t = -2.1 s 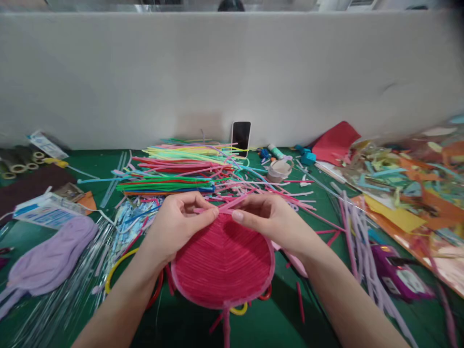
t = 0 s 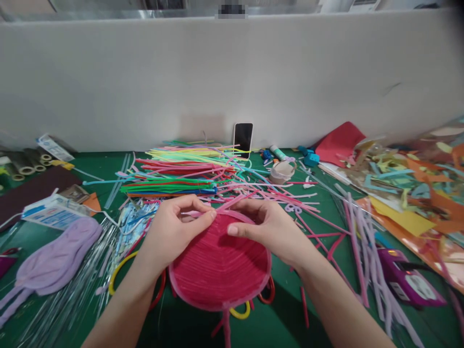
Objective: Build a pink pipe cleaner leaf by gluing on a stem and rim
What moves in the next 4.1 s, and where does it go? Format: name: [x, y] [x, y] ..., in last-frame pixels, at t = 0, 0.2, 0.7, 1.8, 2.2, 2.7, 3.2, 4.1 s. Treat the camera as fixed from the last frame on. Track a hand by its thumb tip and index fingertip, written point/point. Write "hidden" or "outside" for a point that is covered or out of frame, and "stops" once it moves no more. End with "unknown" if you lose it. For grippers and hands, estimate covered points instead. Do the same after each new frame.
pink pipe cleaner leaf with stem and rim: [220, 261] [221, 261] [220, 260] [152, 215] [173, 240] [95, 236] [108, 256] [178, 270]
scissors with red and yellow handles: [249, 298] [249, 298] [249, 298] [237, 264] [299, 263] [256, 266] [255, 264] [270, 255]
left hand: [220, 216]/[209, 219] [222, 213]/[213, 218] [222, 214]/[211, 217] [142, 206]/[129, 195] [181, 208]/[178, 207] [89, 210]/[84, 203] [103, 226]/[102, 224] [189, 238]/[186, 236]
right hand: [221, 226]/[220, 215] [224, 214]/[225, 220] [219, 215]/[220, 215] [252, 286]/[241, 249] [284, 310]/[288, 235] [247, 268]/[239, 249] [243, 260]/[236, 258] [288, 260]/[264, 234]

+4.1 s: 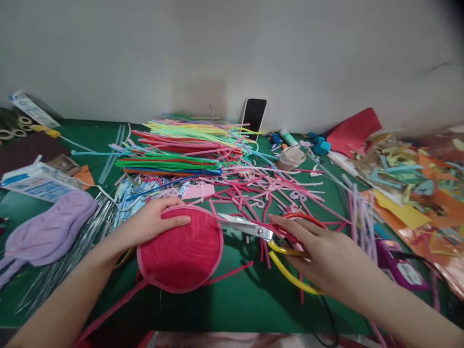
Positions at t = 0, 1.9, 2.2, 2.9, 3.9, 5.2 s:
pink pipe cleaner leaf with stem and rim: [180, 248] [227, 285] [230, 288] [240, 300] [216, 284] [214, 276]
scissors with red and yellow handles: [274, 239] hidden [286, 225] [249, 212] [256, 220] [278, 199]
left hand: [192, 218]/[188, 216] [248, 247]/[248, 191] unknown

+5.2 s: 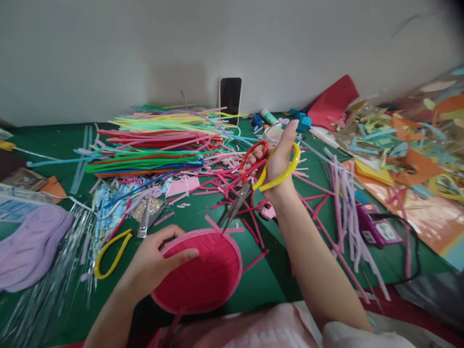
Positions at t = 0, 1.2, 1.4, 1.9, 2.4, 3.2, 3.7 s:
pink pipe cleaner leaf with stem and rim: [198, 272] [209, 265] [209, 265] [204, 274] stops
scissors with red and yellow handles: [251, 184] [217, 178] [214, 179] [214, 180] [212, 180] [213, 182] [242, 152]
left hand: [199, 248]/[188, 251] [197, 236]/[185, 241] [194, 235]/[185, 241] [229, 163]/[216, 147] [234, 158]/[231, 149] [230, 160]/[225, 150] [145, 236]/[135, 230]
right hand: [267, 127]/[254, 159] [216, 134]/[215, 157] [213, 136]/[214, 154] [215, 141]/[215, 154] [213, 146]/[211, 156] [204, 141]/[206, 161] [226, 113]/[240, 123]

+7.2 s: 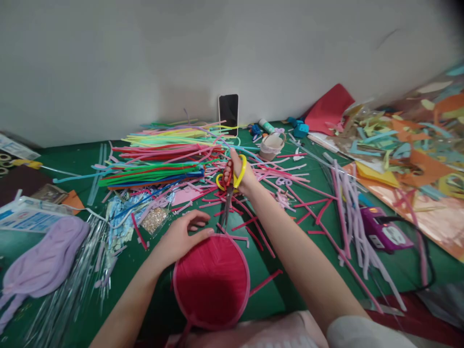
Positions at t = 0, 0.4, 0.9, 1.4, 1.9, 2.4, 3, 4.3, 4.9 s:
scissors with red and yellow handles: [229, 190] [243, 188] [234, 211] [225, 213] [224, 201] [220, 190] [215, 191] [219, 201] [217, 211]
left hand: [214, 228]/[211, 220] [215, 187]/[223, 191] [215, 157]/[209, 182] [215, 168]/[208, 184] [199, 159]/[179, 177] [172, 155]/[158, 182] [174, 158]/[157, 186] [209, 202]/[207, 232] [223, 261]/[217, 293]
right hand: [232, 138]/[230, 162] [271, 111]/[241, 150] [237, 149]/[225, 171] [220, 163]/[241, 183] [239, 146]/[258, 169] [264, 130]/[278, 165] [270, 128]/[288, 167] [232, 200]/[240, 220] [250, 288]/[255, 282]

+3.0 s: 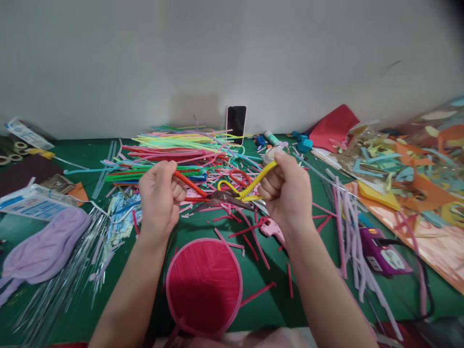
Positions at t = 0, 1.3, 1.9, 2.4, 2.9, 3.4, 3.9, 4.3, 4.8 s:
scissors with red and yellow handles: [218, 197] [221, 207] [218, 216] [216, 220] [230, 211] [223, 208] [234, 234] [239, 229] [219, 206]
left hand: [182, 162]/[163, 187] [211, 207]/[206, 236] [219, 264]/[210, 295] [227, 264]/[210, 293] [204, 211]/[211, 207] [216, 213]/[213, 204] [226, 237]/[223, 229] [230, 232]/[225, 225] [216, 210]/[211, 209]
right hand: [274, 144]/[288, 180] [233, 207]/[239, 228] [243, 291]/[248, 290] [261, 333]/[243, 289] [216, 270]/[234, 268] [234, 229]/[239, 210] [258, 183]/[233, 187] [255, 175]/[235, 185] [243, 188]/[223, 199]

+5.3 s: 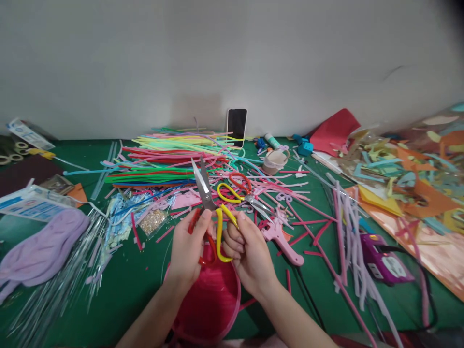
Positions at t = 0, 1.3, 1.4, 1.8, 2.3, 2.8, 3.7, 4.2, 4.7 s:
scissors with red and yellow handles: [212, 210] [212, 196] [210, 191] [209, 185] [210, 190] [221, 187] [229, 189] [233, 197] [228, 201]
left hand: [211, 208]/[211, 224] [210, 192]/[211, 207] [207, 189]/[210, 204] [204, 183]/[209, 199] [211, 186]/[209, 202] [203, 180]/[217, 195] [198, 191]/[187, 207] [209, 201]/[211, 220] [205, 211]/[212, 226]
right hand: [238, 210]/[237, 232] [254, 206]/[244, 211] [255, 204]/[246, 203] [259, 195]/[240, 217] [246, 199]/[242, 227] [266, 190]/[255, 221] [260, 200]/[253, 220] [262, 208]/[245, 230] [261, 217]/[240, 244]

